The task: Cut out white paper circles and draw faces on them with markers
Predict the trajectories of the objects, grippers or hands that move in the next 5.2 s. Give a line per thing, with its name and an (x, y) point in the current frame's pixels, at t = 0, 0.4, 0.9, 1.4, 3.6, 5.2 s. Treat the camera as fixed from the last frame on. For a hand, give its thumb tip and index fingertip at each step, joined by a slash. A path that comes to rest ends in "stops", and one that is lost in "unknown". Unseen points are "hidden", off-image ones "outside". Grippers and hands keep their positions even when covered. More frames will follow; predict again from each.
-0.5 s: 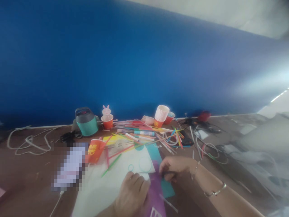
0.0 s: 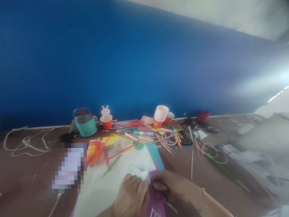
dark-handled scissors: (158, 186) (154, 189) (154, 189) (151, 185) (158, 150) hidden
small white paper circle cutout: hidden hidden hidden hidden (146, 163) (143, 168)
right hand: (152, 186)/(155, 192) (143, 189)/(148, 192) (146, 190)/(149, 190) (145, 184)/(145, 186) (159, 153)/(156, 154) unknown

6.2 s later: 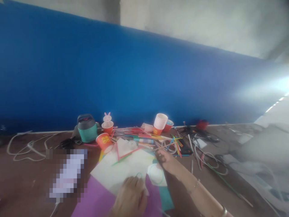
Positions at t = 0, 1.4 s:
dark-handled scissors: (158, 154) (148, 139)
large white paper sheet with drawn circles: (125, 171) (131, 178)
small white paper circle cutout: (156, 175) (138, 146)
left hand: (140, 192)/(145, 191) (138, 149)/(137, 151)
right hand: (158, 167)/(156, 159) (143, 143)/(145, 138)

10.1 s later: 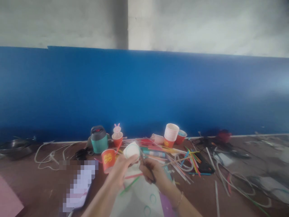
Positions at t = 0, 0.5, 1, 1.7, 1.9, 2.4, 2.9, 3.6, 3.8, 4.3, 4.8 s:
left hand: (138, 154)/(138, 153) (139, 156)/(140, 155) (139, 157)/(138, 158) (140, 159)/(137, 160) (139, 160)/(136, 162) (137, 154)/(135, 154) stops
right hand: (140, 165)/(142, 169) (140, 164)/(142, 168) (140, 165)/(143, 169) (140, 165)/(143, 168) (140, 166)/(143, 169) (139, 166)/(142, 169) (134, 169)/(136, 169) (136, 167)/(139, 172) stops

